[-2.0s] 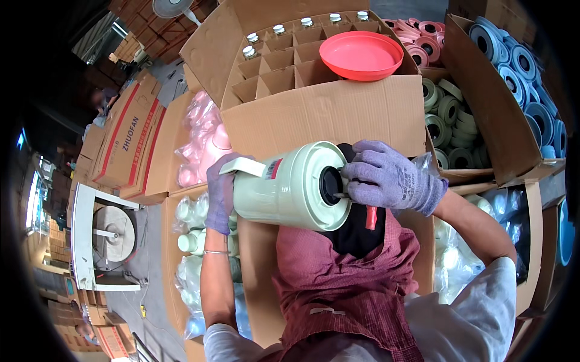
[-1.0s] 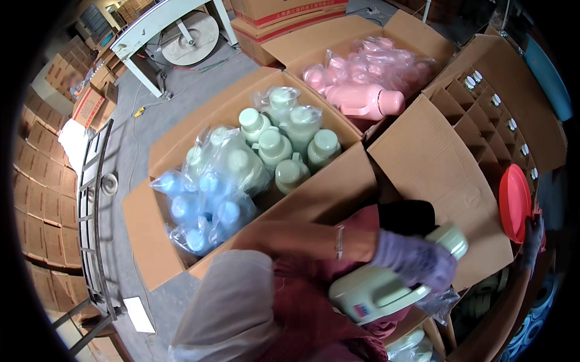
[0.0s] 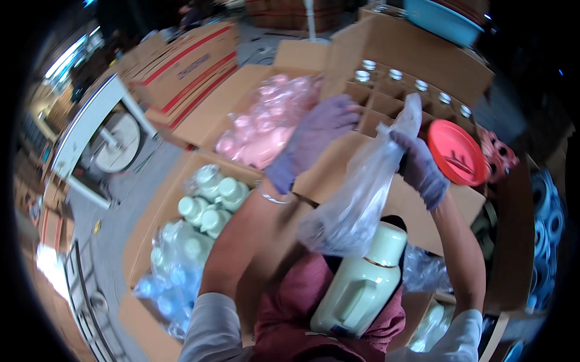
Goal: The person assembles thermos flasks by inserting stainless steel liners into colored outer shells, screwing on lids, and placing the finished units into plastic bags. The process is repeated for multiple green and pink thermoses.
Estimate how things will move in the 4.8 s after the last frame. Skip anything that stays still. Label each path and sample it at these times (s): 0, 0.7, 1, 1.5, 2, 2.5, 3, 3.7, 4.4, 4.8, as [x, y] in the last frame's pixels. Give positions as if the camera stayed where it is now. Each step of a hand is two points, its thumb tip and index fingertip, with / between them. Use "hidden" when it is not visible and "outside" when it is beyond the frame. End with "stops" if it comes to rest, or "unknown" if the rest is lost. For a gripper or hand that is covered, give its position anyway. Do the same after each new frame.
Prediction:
green thermos with handle: [361, 285] [361, 285] [374, 288] [369, 290] [191, 273] [233, 265] [226, 266] [226, 266] [226, 266] hidden
green thermos shell with handle: [243, 242] [243, 242] [243, 242] [243, 242] [243, 242] [243, 242] [244, 235] [230, 208] [370, 276] [370, 276]
green cup lid: [236, 240] [236, 240] [236, 240] [236, 240] [236, 240] [236, 240] [236, 225] [468, 153] [452, 143] [452, 143]
clear plastic bag: [362, 190] [400, 183] [381, 233] [374, 281] [189, 279] [230, 264] [227, 268] [227, 268] hidden hidden
left hand: [339, 126]/[349, 109] [364, 196]/[367, 187] [348, 319]/[346, 320] [362, 305]/[359, 284] [202, 307]/[196, 298] [228, 297]/[228, 291] [237, 237]/[237, 212] [205, 222]/[189, 196] [362, 126]/[361, 111] [368, 133]/[364, 111]
right hand: [396, 134]/[388, 143] [420, 214]/[422, 208] [403, 273]/[407, 269] [371, 347]/[371, 343] [258, 275]/[250, 267] [238, 298]/[223, 278] [262, 270]/[266, 242] [457, 157]/[469, 149] [387, 118]/[388, 108] [355, 87]/[360, 75]

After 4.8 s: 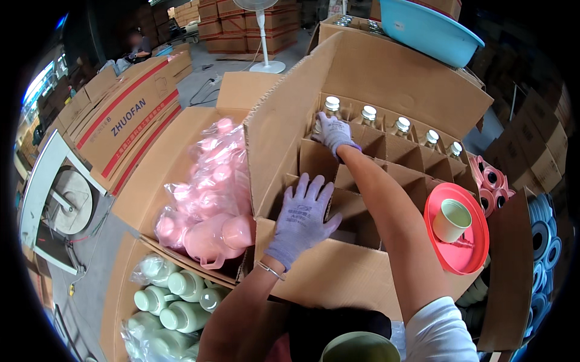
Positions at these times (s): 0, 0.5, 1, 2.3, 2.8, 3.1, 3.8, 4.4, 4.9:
green thermos shell with handle: [360, 350] [360, 350] outside [340, 313] [340, 336] outside outside outside outside
silver thermos liner: [322, 127] [426, 157] outside [405, 314] [392, 348] hidden hidden outside outside
left hand: [336, 216]/[328, 184] [345, 232]/[313, 177] outside/[386, 319] [314, 318]/[310, 305] [310, 318]/[306, 306] outside/[324, 341] outside outside outside
right hand: [313, 134]/[319, 116] [492, 178]/[482, 159] [388, 353]/[382, 344] outside/[462, 346] outside outside outside [474, 288]/[484, 280] [473, 307]/[476, 306]

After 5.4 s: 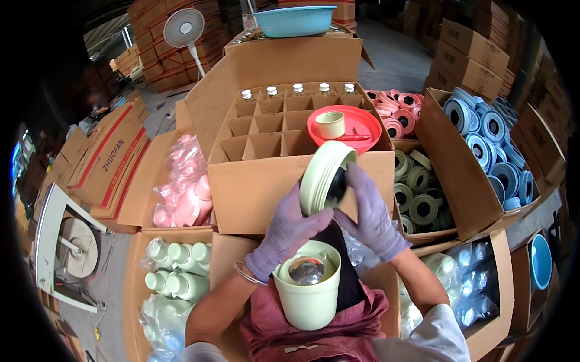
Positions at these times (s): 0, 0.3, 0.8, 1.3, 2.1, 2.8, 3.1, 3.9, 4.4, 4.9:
green thermos shell with handle: [308, 288] [308, 288] [308, 288] [308, 288] [308, 288] [304, 293] [320, 298] [329, 282] [328, 274] [316, 284]
green base cap with black center: [327, 179] [307, 188] [297, 199] [319, 215] [319, 230] [302, 259] [348, 270] [390, 284] [387, 272] [364, 268]
left hand: [330, 209]/[321, 179] [306, 214]/[299, 183] [285, 217]/[293, 192] [324, 255]/[336, 217] [313, 271]/[329, 236] [301, 286]/[300, 254] [301, 267]/[300, 244] [321, 291]/[326, 284] [301, 262]/[306, 252] [294, 266]/[295, 259]
right hand: [339, 209]/[346, 169] [318, 207]/[307, 183] [312, 209]/[283, 211] [313, 217]/[301, 193] [313, 227]/[300, 223] [308, 225]/[285, 242] [342, 311]/[340, 274] [384, 260]/[371, 252] [386, 242]/[382, 226] [376, 310]/[359, 239]

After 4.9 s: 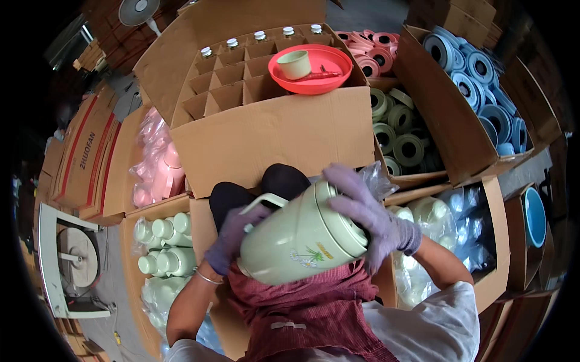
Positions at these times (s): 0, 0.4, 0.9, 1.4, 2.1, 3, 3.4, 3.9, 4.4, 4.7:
green thermos shell with handle: [295, 240] [293, 218] [243, 180] [203, 110] [216, 129] [229, 214] [234, 220] [238, 227] [239, 227] [242, 236]
green cup lid: [294, 64] [294, 64] [294, 64] [297, 84] [286, 148] hidden hidden hidden hidden hidden
red two-pronged wrench: [320, 75] [320, 75] [320, 75] [320, 75] [320, 75] [276, 153] [250, 172] [253, 173] [254, 178] [289, 222]
green base cap with black center: [343, 217] [358, 213] [279, 134] hidden hidden [250, 189] [262, 202] [270, 210] [268, 211] [280, 219]
left hand: [267, 222]/[269, 214] [284, 228]/[290, 219] [190, 187]/[202, 185] [201, 139]/[219, 120] [222, 167]/[242, 147] [207, 203]/[213, 194] [220, 197]/[232, 192] [223, 198]/[236, 195] [227, 203]/[239, 201] [222, 213]/[226, 208]
right hand: [360, 269]/[330, 184] [357, 188]/[339, 180] [309, 134]/[295, 100] [304, 107]/[300, 82] [290, 158]/[299, 126] [267, 157]/[259, 148] [279, 192]/[259, 192] [281, 200]/[255, 194] [285, 201]/[267, 197] [281, 219]/[277, 210]

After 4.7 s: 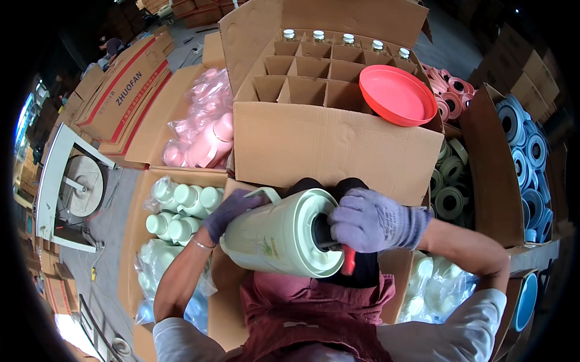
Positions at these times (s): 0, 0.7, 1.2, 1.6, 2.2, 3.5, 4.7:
green thermos shell with handle: [274, 235] [317, 238] [324, 251] [324, 251] [324, 251] [322, 261] [184, 232]
green cup lid: hidden [318, 161] [332, 204] [332, 204] [332, 204] [327, 212] [162, 218]
red two-pronged wrench: [348, 249] [427, 87] [402, 105] stops
clear plastic bag: [161, 192] [161, 192] [161, 192] [145, 177] [299, 119] [318, 217] [180, 232]
left hand: [265, 208]/[270, 203] [338, 222]/[340, 212] [175, 181]/[165, 179] [153, 177]/[151, 173] [263, 132]/[269, 110] [293, 305]/[296, 299] [190, 250]/[189, 246]
right hand: [342, 244]/[341, 233] [429, 107]/[428, 97] [420, 112]/[417, 99] [389, 134]/[384, 117] [328, 74]/[321, 84] [353, 247]/[360, 235] [219, 230]/[205, 206]

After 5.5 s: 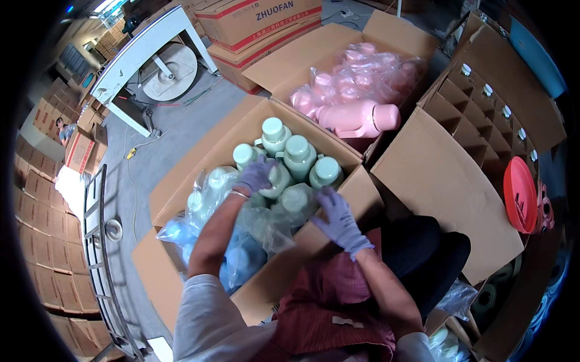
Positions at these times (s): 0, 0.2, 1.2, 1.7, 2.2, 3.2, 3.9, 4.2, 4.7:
green thermos shell with handle: [274, 177] [282, 169] [347, 262] [347, 262] [347, 262] [407, 292] [423, 251] [447, 238] [436, 257]
green cup lid: [264, 172] [272, 161] [526, 186] [535, 191] stops
silver thermos liner: [533, 157] [533, 157] [533, 157] [531, 159] [547, 161] [415, 226] [449, 248] [472, 238] [452, 270]
left hand: [269, 186]/[276, 162] [274, 180]/[278, 146] [523, 199]/[538, 179] [486, 181]/[493, 168] [490, 183]/[495, 170] [412, 232]/[433, 198] [379, 235]/[384, 225] [402, 229]/[403, 220] [395, 229]/[395, 221]
right hand: [311, 220]/[318, 192] [316, 198]/[339, 165] [515, 244]/[512, 244] [532, 154]/[538, 150] [553, 158]/[561, 153] [421, 318]/[434, 301] [467, 295]/[510, 254] [504, 275]/[530, 241] [482, 297]/[513, 245]

